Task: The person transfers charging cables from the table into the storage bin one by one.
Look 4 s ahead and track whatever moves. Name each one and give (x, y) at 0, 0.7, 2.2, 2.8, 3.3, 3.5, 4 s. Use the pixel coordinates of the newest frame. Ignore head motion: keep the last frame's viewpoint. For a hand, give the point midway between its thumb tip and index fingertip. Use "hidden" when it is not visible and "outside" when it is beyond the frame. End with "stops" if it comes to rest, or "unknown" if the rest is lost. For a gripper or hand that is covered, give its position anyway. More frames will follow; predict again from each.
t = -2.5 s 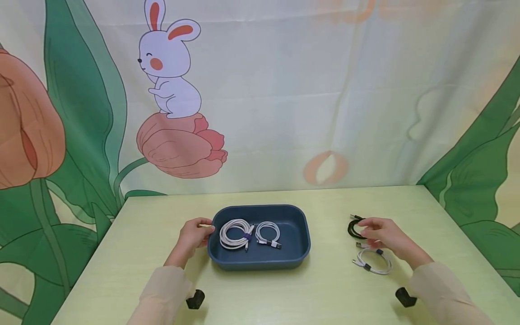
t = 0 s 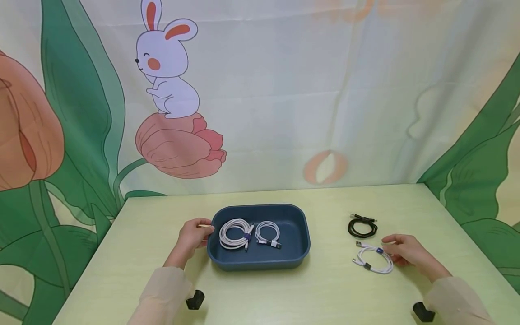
coiled white charging cable with purple tie: (375, 259) (375, 259) (378, 261) (377, 257) (372, 253) (369, 252) (362, 247)
right hand: (363, 236) (360, 242) (361, 242) (361, 239) (357, 234) (354, 233) (347, 229)

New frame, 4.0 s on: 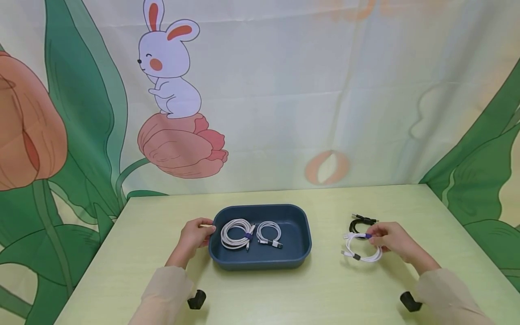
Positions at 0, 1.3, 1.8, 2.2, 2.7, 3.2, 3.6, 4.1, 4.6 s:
coiled white charging cable with purple tie: (363, 247) (342, 237) (332, 233) (325, 234) (315, 234) (306, 235) (301, 235) (295, 237) (292, 238)
right hand: (349, 229) (331, 219) (322, 217) (315, 217) (306, 217) (298, 217) (293, 217) (288, 217) (284, 219)

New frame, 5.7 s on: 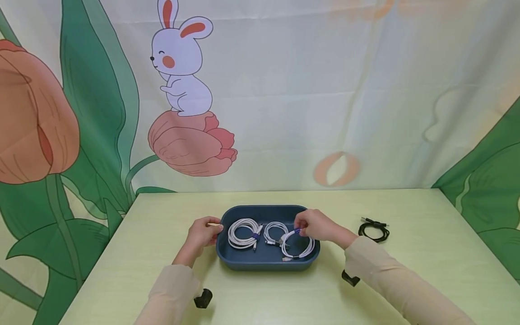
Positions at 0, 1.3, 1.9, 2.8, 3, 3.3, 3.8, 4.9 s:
coiled white charging cable with purple tie: (297, 244) (291, 251) (291, 251) stops
right hand: (288, 225) (286, 231) (285, 232) (286, 235) (284, 237) (281, 237) stops

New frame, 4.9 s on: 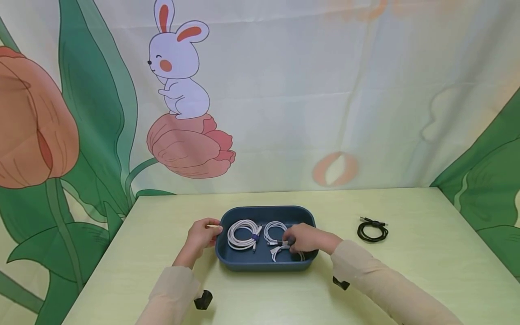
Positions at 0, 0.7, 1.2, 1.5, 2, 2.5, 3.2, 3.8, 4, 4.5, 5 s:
right hand: (278, 236) (280, 228) (287, 220) (292, 216) (302, 211) (311, 207) (325, 203) (334, 205) (335, 205) (340, 207) (345, 210)

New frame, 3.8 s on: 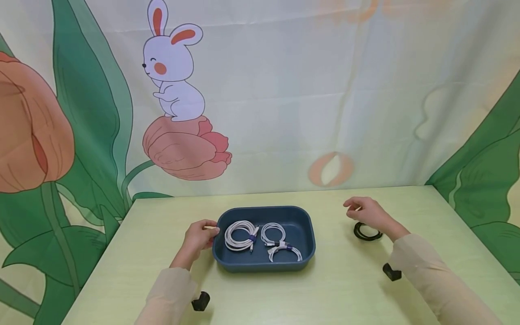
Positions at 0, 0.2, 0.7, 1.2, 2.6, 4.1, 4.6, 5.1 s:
right hand: (330, 204) (332, 205) (337, 206) (341, 209) (357, 214) (358, 222) stops

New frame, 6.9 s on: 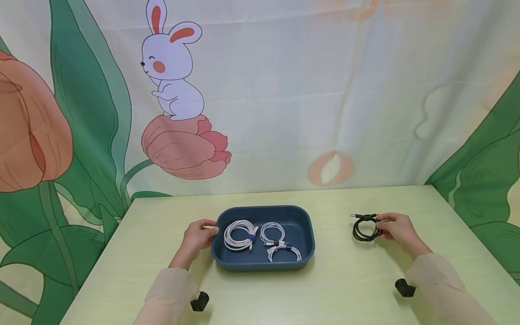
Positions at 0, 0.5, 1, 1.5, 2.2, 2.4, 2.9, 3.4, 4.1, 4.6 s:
coiled black charging cable: (366, 227) (366, 230) (366, 231) (364, 229) (358, 229) (357, 228) (350, 226) (340, 224) (328, 222) (321, 222)
right hand: (357, 214) (355, 215) (355, 216) (354, 214) (348, 213) (346, 212) (341, 211) (331, 208) (320, 206) (312, 206)

